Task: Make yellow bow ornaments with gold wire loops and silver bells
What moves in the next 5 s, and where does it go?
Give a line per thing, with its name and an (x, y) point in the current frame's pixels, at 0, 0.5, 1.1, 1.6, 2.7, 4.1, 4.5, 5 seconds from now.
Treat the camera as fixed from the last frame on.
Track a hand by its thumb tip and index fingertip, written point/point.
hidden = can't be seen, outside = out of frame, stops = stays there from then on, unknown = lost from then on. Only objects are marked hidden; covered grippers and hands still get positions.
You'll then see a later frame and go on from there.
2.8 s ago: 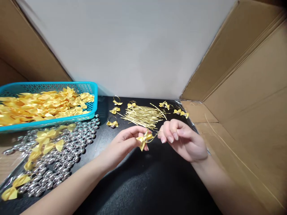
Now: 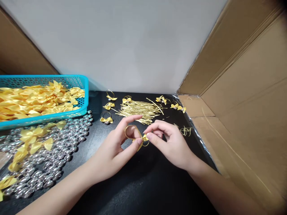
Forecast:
yellow bow ornament with gold wire: (143, 140) (143, 143) (142, 141) (142, 143) (141, 139) (143, 135) (144, 133) (144, 132)
left hand: (140, 139)/(144, 119) (143, 142)/(143, 116) (140, 138)/(142, 118) (142, 137)/(145, 123) (137, 134)/(141, 126) (136, 137)/(144, 136) (135, 140)/(140, 141) (128, 135)/(135, 138)
right hand: (146, 135)/(143, 136) (139, 147)/(144, 144) (142, 137)/(149, 134) (142, 145)/(144, 141) (145, 135)/(145, 137) (139, 140)/(146, 138) (141, 133)/(148, 134) (142, 132)/(147, 134)

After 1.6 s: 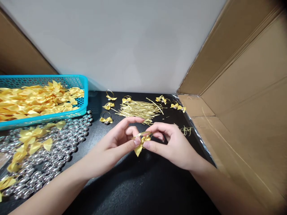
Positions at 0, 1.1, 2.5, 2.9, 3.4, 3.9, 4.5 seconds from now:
yellow bow ornament with gold wire: (142, 143) (141, 139) (143, 135) (144, 132) (143, 132) (140, 136) (139, 135)
left hand: (141, 137)/(145, 123) (137, 134)/(141, 125) (136, 137)/(143, 136) (135, 140)/(139, 141) (127, 135)/(135, 138) (139, 141)/(137, 151) (136, 139)/(134, 147)
right hand: (142, 145)/(144, 141) (145, 135)/(145, 137) (138, 140)/(146, 138) (141, 133)/(148, 134) (141, 132)/(147, 134) (141, 139)/(144, 143) (139, 138)/(144, 140)

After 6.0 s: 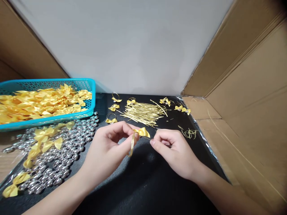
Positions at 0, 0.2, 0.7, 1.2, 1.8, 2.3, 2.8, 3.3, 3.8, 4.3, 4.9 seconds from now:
yellow bow ornament with gold wire: (140, 133) (141, 132) (146, 137) (145, 139) (142, 138) (137, 129) (144, 145) (144, 144) (142, 140) (143, 141) (143, 138)
left hand: (139, 136)/(134, 144) (138, 136)/(135, 144) (141, 142)/(138, 149) (141, 143)/(139, 147) (145, 139)/(139, 145) (140, 132)/(134, 133) (147, 148)/(147, 151) (151, 147)/(149, 150) (147, 143)/(146, 146) (144, 143)/(143, 149) (147, 141)/(144, 148)
right hand: (151, 141)/(163, 153) (149, 141)/(153, 144) (149, 136)/(148, 140) (143, 140)/(148, 142) (148, 139)/(149, 139) (181, 119)/(175, 118) (153, 142)/(151, 148) (153, 140)/(152, 147) (147, 141)/(150, 145) (147, 143)/(150, 147) (149, 138)/(149, 144)

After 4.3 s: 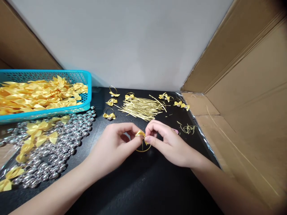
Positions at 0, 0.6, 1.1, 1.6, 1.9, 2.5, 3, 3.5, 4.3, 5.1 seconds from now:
left hand: (142, 137)/(141, 144) (145, 135)/(143, 142) (145, 129)/(142, 138) (145, 131)/(142, 140) (144, 129)/(139, 138) (143, 130)/(139, 138) (143, 130)/(139, 139) (143, 134)/(140, 142) (146, 134)/(143, 142) (146, 137)/(145, 144)
right hand: (145, 138)/(148, 142) (147, 133)/(147, 139) (149, 129)/(148, 135) (148, 130)/(146, 134) (151, 128)/(147, 126) (150, 129)/(147, 130) (152, 126)/(151, 131) (149, 128)/(148, 133) (148, 133)/(146, 134) (150, 133)/(152, 140)

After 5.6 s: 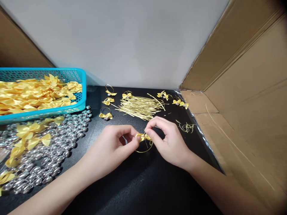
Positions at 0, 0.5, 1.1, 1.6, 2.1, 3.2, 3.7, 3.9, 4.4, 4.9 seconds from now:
yellow bow ornament with gold wire: (143, 137) (142, 138) (140, 136) (140, 136) (141, 129) (143, 126) (142, 126) (143, 126) (142, 128) (142, 130)
left hand: (141, 139)/(138, 148) (141, 138)/(137, 147) (141, 137)/(137, 146) (139, 137)/(133, 147) (141, 131)/(137, 141) (136, 132)/(140, 134) (140, 129)/(139, 127) (134, 128)/(136, 129) (136, 129)/(136, 130) (137, 131)/(137, 132)
right hand: (147, 130)/(148, 135) (149, 132)/(147, 137) (149, 135)/(147, 141) (149, 135)/(147, 141) (145, 134)/(147, 137) (143, 133)/(142, 134) (144, 132)/(142, 135) (144, 133)/(141, 135) (143, 133)/(141, 136) (144, 134)/(142, 139)

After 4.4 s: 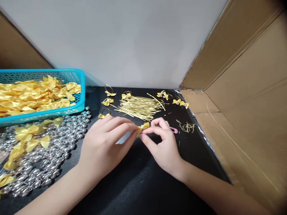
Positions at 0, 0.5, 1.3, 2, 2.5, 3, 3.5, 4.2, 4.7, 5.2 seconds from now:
yellow bow ornament with gold wire: (142, 128) (141, 130) (140, 134) (139, 136) (139, 137) (139, 136) (140, 134) stops
left hand: (136, 130)/(136, 131) (136, 132)/(136, 133) (134, 132)/(134, 137) (137, 133)/(134, 141) stops
right hand: (143, 134)/(141, 137) (143, 135)/(142, 140) (142, 137)/(142, 142) (141, 138)/(140, 144) (139, 141)/(140, 144) (138, 141)/(139, 145) (139, 140)/(141, 145) (137, 139)/(141, 145) (136, 141)/(141, 145) (135, 142)/(140, 145)

